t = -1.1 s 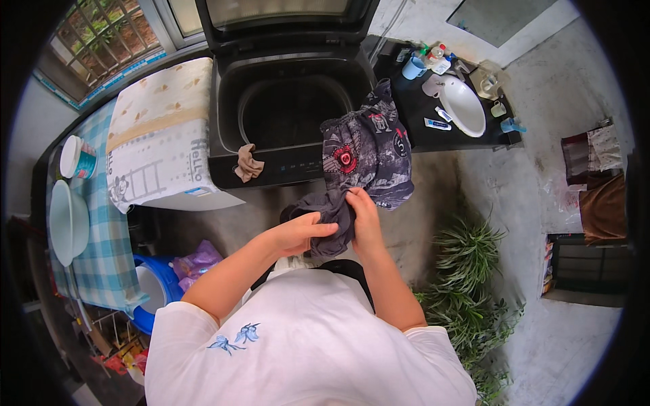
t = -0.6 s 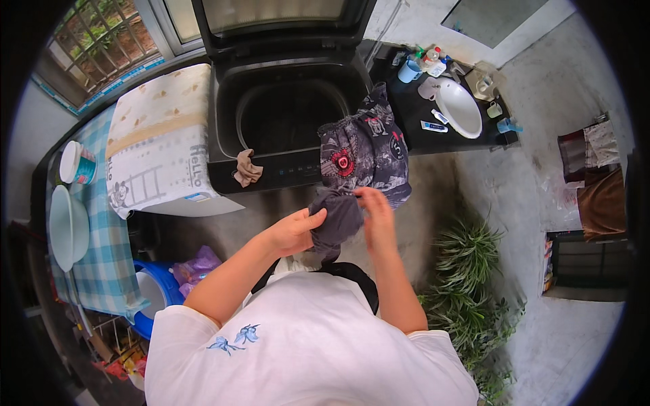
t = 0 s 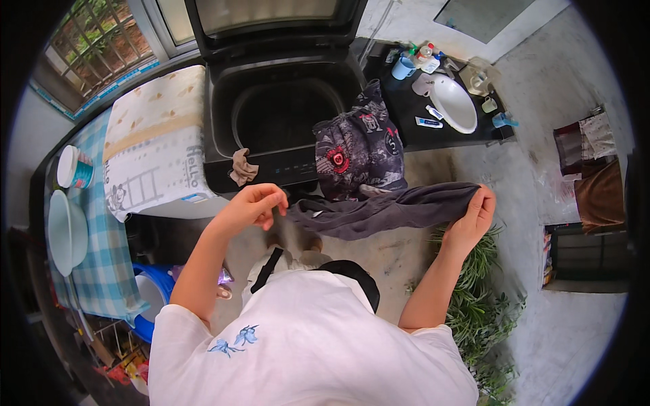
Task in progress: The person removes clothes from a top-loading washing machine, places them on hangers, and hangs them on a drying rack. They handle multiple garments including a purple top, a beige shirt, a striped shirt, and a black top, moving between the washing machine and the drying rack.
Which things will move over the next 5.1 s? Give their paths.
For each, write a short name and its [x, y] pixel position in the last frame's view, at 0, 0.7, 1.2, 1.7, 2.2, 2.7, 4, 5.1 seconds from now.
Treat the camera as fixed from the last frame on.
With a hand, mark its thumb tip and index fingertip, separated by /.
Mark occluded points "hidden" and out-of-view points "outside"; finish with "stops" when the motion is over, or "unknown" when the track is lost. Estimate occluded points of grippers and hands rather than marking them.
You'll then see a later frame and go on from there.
dark purple-gray garment: [386, 210] [442, 237] [473, 245] [418, 248] [429, 223] [375, 256] [389, 255] [372, 253]
left hand: [284, 200]/[290, 204] [383, 245]/[393, 220] [388, 238]/[396, 233] [450, 239]/[457, 230] [448, 211]/[457, 197] [384, 252]/[381, 233] [393, 242]/[395, 235] [382, 252]/[385, 242]
right hand: [476, 191]/[469, 187] [524, 250]/[514, 238] [558, 257]/[555, 250] [441, 246]/[435, 244] [417, 249]/[420, 246] [414, 240]/[413, 241] [399, 258]/[412, 252] [396, 256]/[401, 247]

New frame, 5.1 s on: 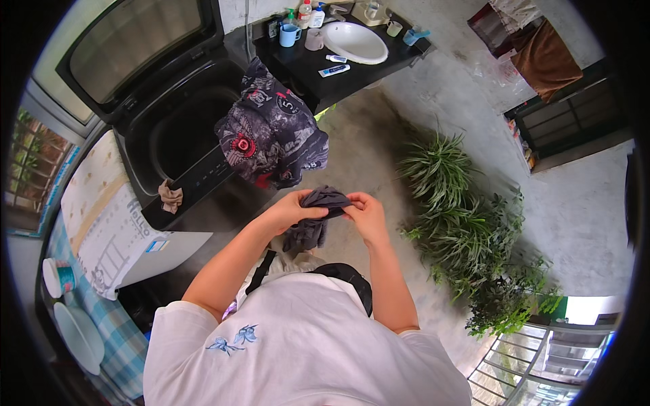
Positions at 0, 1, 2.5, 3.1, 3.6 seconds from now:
dark purple-gray garment: [317, 215] [325, 224] [303, 222] [308, 167] [346, 159]
left hand: [323, 209]/[325, 199] [313, 203]/[337, 213] [279, 213]/[273, 206] [256, 160]/[251, 151] [327, 120]/[315, 121]
right hand: [343, 207]/[345, 197] [328, 190]/[322, 192] [340, 200]/[343, 198] [385, 141]/[388, 139] [360, 122]/[358, 99]

